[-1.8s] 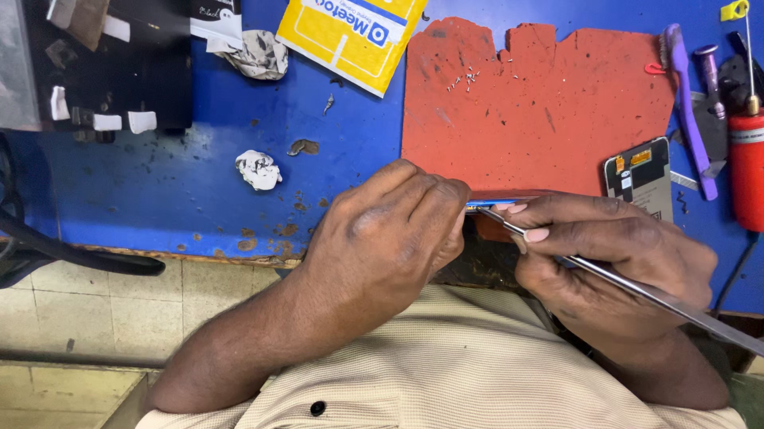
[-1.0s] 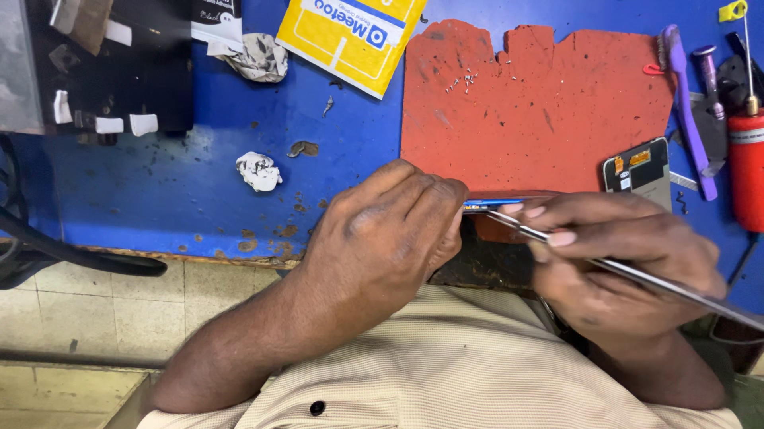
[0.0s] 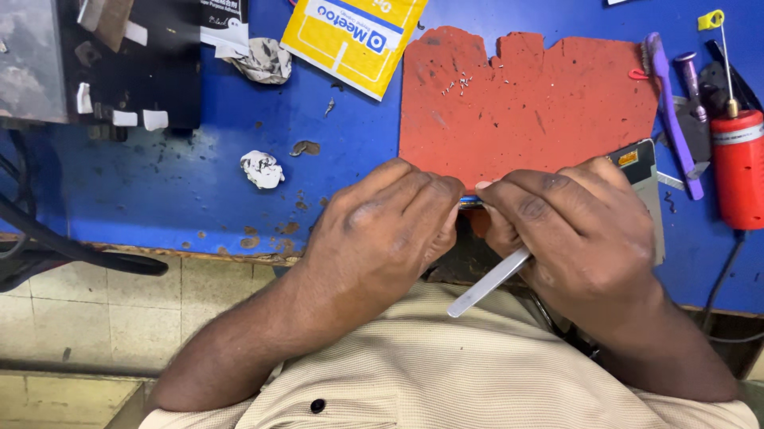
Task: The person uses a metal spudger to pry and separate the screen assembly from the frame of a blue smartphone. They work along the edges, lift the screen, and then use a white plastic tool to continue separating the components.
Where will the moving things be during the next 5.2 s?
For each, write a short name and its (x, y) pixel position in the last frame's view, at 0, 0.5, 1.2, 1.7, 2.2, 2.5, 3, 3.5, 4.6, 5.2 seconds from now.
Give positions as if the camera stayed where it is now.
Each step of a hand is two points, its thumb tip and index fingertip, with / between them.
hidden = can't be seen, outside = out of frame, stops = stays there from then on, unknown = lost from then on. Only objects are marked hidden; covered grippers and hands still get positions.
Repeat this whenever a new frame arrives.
blue smartphone: (472, 199) (472, 199) (469, 194) (466, 197) (464, 198) (464, 197) (462, 199) (458, 199) (472, 196) (472, 223)
metal tweezers: (525, 253) (521, 250) (535, 250) (530, 250) (539, 249) (543, 247) (535, 249) (526, 246) (565, 233) (573, 274)
left hand: (453, 215)/(452, 197) (457, 211)/(458, 190) (456, 207)/(456, 182) (457, 205)/(457, 185) (457, 210)/(450, 189) (452, 208)/(445, 193) (450, 208)/(447, 192) (448, 206)/(447, 192) (453, 206)/(444, 192) (452, 224)/(451, 201)
right hand: (497, 214)/(493, 183) (491, 200)/(492, 181) (476, 204)/(490, 183) (479, 211)/(480, 188) (476, 210)/(492, 194) (481, 207)/(491, 190) (472, 208)/(487, 191) (473, 206)/(479, 192) (497, 206)/(511, 185) (494, 226)/(511, 209)

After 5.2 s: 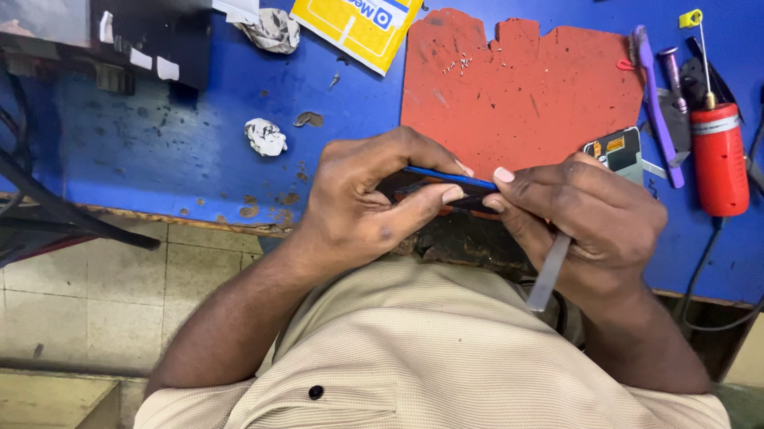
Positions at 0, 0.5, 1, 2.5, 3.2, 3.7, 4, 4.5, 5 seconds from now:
blue smartphone: (468, 191) (450, 199) (472, 203) (431, 151) (463, 159) (458, 173) (450, 170) (494, 157) (490, 185)
metal tweezers: (563, 238) (531, 253) (576, 239) (560, 241) (546, 241) (543, 227) (525, 223) (586, 232) (574, 241)
left hand: (448, 191)/(449, 168) (442, 205)/(447, 184) (449, 200)/(449, 177) (448, 153)/(389, 98) (466, 168)/(420, 127) (488, 193)/(433, 152) (497, 192)/(436, 150) (478, 153)/(431, 114) (451, 182)/(454, 171)
right hand: (488, 196)/(506, 175) (489, 215)/(485, 192) (497, 229)/(519, 185) (512, 199)/(523, 160) (510, 177)/(524, 139) (488, 162)/(518, 118) (483, 161)/(505, 104) (547, 187)/(557, 153) (532, 194)/(543, 161)

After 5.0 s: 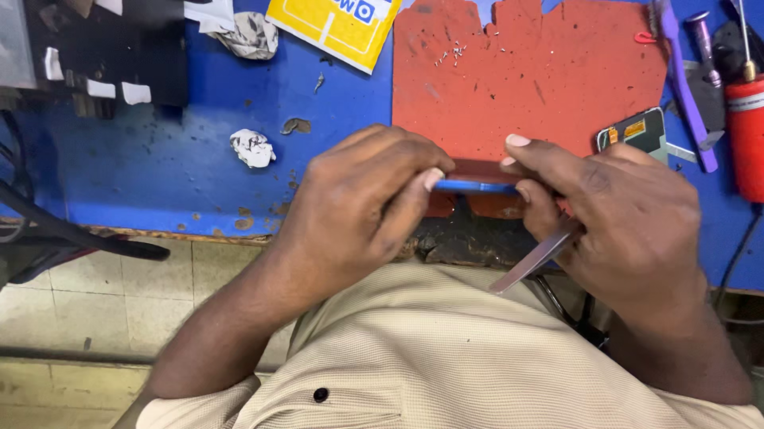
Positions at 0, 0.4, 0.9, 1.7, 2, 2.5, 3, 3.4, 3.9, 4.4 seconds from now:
blue smartphone: (472, 179) (459, 194) (467, 179) (454, 165) (458, 163) (456, 160) (464, 158) (460, 167) (456, 154) (459, 152)
metal tweezers: (565, 236) (534, 257) (559, 245) (521, 207) (527, 200) (524, 191) (663, 162) (638, 133) (619, 142) (622, 124)
left hand: (429, 178)/(430, 166) (439, 208)/(445, 178) (443, 209)/(442, 167) (428, 159)/(436, 147) (431, 173)/(427, 158) (440, 169)/(419, 165) (439, 140)/(420, 136) (431, 145)/(426, 145) (436, 139)/(432, 136) (444, 150)/(434, 140)
right hand: (521, 184)/(526, 149) (474, 219)/(483, 185) (509, 189)/(506, 165) (468, 158)/(492, 149) (471, 155)/(508, 154) (476, 153)/(513, 154) (563, 127)/(609, 108) (575, 138)/(596, 120) (526, 127)/(543, 112) (524, 127)/(538, 109)

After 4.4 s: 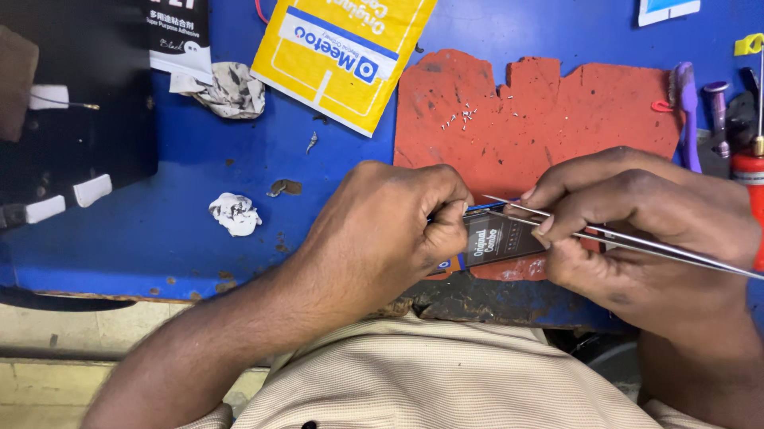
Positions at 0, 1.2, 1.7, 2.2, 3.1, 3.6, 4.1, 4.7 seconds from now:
blue smartphone: (475, 236) (487, 217) (493, 210) (490, 208) (483, 244) (482, 236) (484, 211) (463, 181)
metal tweezers: (639, 244) (657, 250) (642, 259) (642, 239) (627, 301) (600, 286) (607, 287) (602, 268)
left hand: (460, 230)/(451, 219) (469, 230)/(449, 219) (478, 226)/(459, 213) (474, 225)/(455, 215) (470, 265)/(457, 253) (477, 245)/(467, 235) (465, 217)/(457, 200) (416, 172)/(422, 145)
right hand: (541, 220)/(558, 213) (573, 228)/(624, 220) (545, 228)/(595, 219) (556, 221)/(607, 219) (561, 274)/(596, 278) (534, 271)/(562, 266) (540, 267)/(576, 264) (539, 262)/(571, 256)

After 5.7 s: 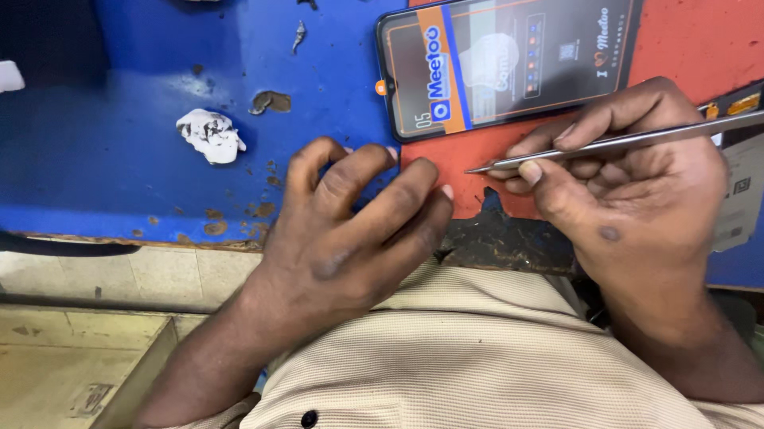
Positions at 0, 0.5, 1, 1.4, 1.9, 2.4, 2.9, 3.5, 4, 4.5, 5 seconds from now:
metal tweezers: (633, 141) (632, 143) (634, 170) (626, 220) (621, 235) (620, 234) (619, 239) (632, 202) (626, 182) (643, 166) (655, 184)
left hand: (423, 234)/(439, 199) (438, 223)/(446, 194) (441, 223)/(444, 194) (432, 218)/(444, 191) (436, 224)/(439, 202) (436, 229)/(446, 199) (439, 223)/(445, 197) (433, 223)/(444, 198) (436, 216)/(437, 198) (434, 222)/(440, 195) (431, 224)/(442, 196)
right hand: (536, 161)/(579, 132) (535, 162)/(584, 134) (553, 176)/(608, 153) (555, 214)/(610, 201) (545, 226)/(593, 211) (539, 226)/(586, 214) (534, 228)/(580, 216) (557, 199)/(606, 182) (546, 175)/(599, 162) (571, 161)/(624, 143) (587, 164)/(637, 158)

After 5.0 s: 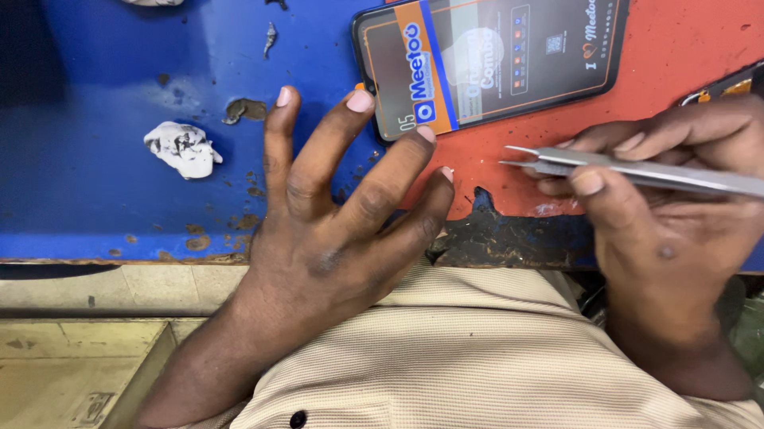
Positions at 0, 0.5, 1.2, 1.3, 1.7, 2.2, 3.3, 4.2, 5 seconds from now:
metal tweezers: (657, 174) (632, 221) (612, 245) (612, 245) (606, 242) (608, 244) (609, 244) (610, 246) (646, 207)
right hand: (584, 155)/(638, 147) (536, 188)/(573, 178) (526, 199)/(548, 194) (521, 203)/(550, 196) (525, 191)/(549, 190) (527, 193)/(554, 192) (526, 191)/(551, 190) (527, 197)/(557, 192) (559, 186)/(592, 172)

